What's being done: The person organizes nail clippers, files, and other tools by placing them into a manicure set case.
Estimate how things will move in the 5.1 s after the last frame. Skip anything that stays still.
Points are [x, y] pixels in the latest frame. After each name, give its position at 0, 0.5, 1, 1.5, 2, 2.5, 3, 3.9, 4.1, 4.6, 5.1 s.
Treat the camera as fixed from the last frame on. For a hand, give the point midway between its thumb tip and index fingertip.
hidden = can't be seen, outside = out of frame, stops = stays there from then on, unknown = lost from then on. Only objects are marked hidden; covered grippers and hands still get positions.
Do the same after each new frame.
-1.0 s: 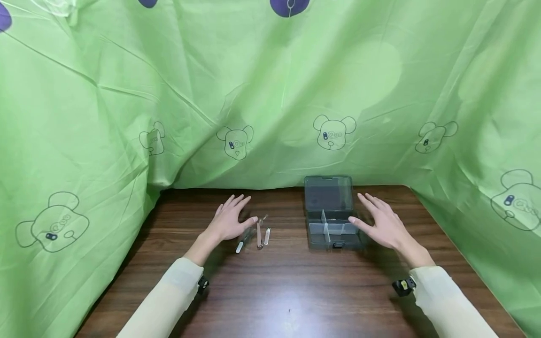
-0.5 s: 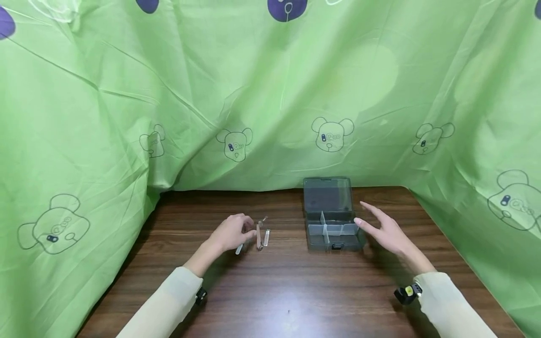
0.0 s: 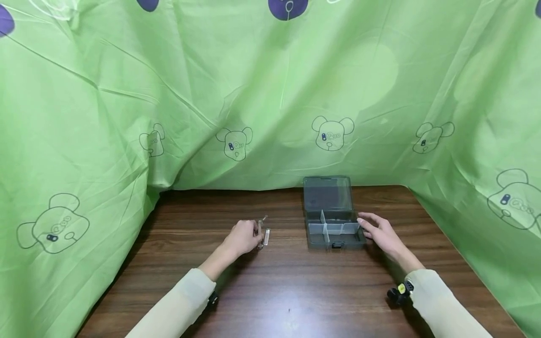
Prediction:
large pink nail clipper: [260, 232] [264, 234] [269, 226] [294, 220] [318, 224] [336, 229] [349, 228] [349, 230] [341, 238] stops
left hand: [258, 238] [259, 242] [263, 231] [289, 226] [313, 229] [331, 233] [343, 232] [344, 235] [344, 234] [340, 231] [314, 223]

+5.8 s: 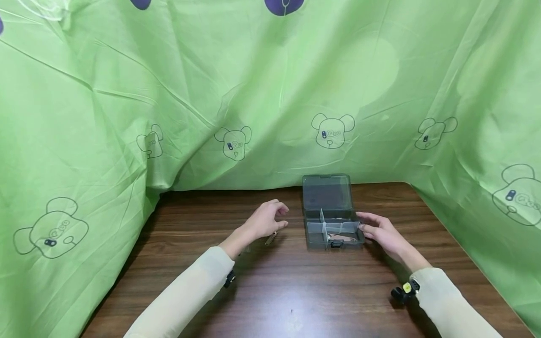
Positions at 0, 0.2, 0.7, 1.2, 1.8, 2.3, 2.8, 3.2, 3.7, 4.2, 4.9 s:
small silver nail clipper: [271, 238] [271, 238] [273, 237] [272, 236] [274, 235] [279, 229] [295, 222] [310, 219] [328, 221] [343, 226] [349, 235]
left hand: [287, 219] [279, 221] [273, 232] [270, 237] [270, 236] [277, 232] [293, 225] [308, 223] [327, 225] [343, 229] [346, 234]

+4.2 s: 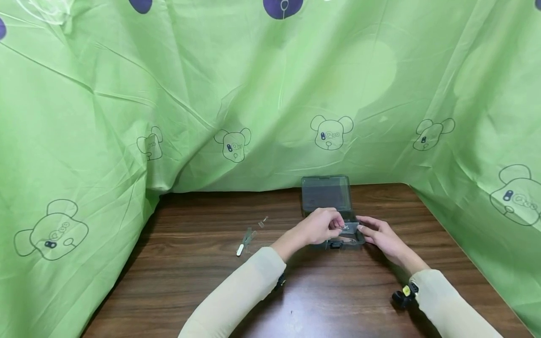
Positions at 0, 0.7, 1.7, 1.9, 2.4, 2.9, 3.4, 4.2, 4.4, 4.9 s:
small silver nail clipper: [342, 227] [348, 235] [346, 245] stops
left hand: [342, 230] [346, 235] [346, 235] [346, 233] [318, 225] [292, 213] [275, 213] [260, 222] [259, 225] [261, 227]

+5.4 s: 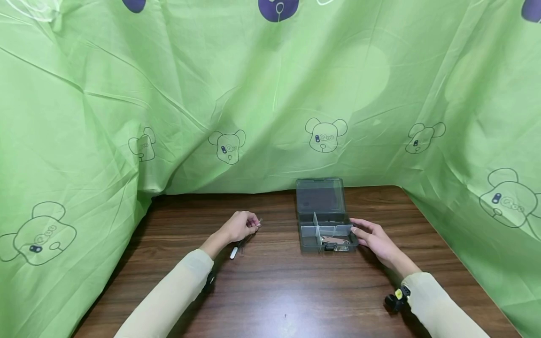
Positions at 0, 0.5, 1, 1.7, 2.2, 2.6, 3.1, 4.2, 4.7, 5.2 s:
tiny metal tool: [258, 226] [268, 223] [287, 225] [311, 230] [312, 233] [312, 234] hidden hidden hidden hidden
left hand: [255, 229] [266, 225] [283, 227] [308, 231] [310, 234] [310, 235] [305, 234] [264, 218] [258, 220] [259, 221]

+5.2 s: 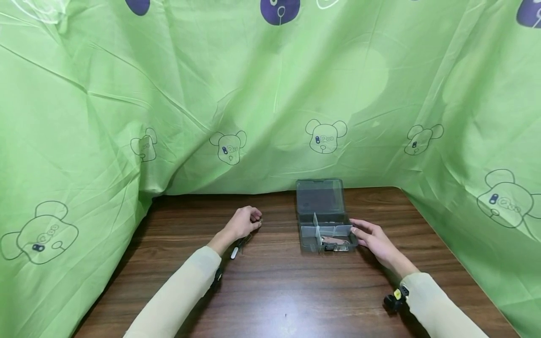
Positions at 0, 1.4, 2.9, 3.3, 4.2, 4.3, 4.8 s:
thin metal pin: [260, 222] [260, 224] [292, 225] [299, 229] [315, 233] stops
left hand: [259, 222] [259, 224] [290, 227] [299, 230] [315, 235] stops

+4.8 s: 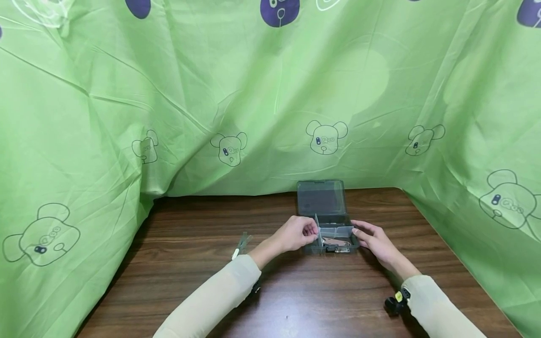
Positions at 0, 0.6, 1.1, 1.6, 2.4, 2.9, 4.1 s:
left hand: [316, 238] [317, 238] [316, 239] [302, 234] [263, 223] [244, 228] [243, 238]

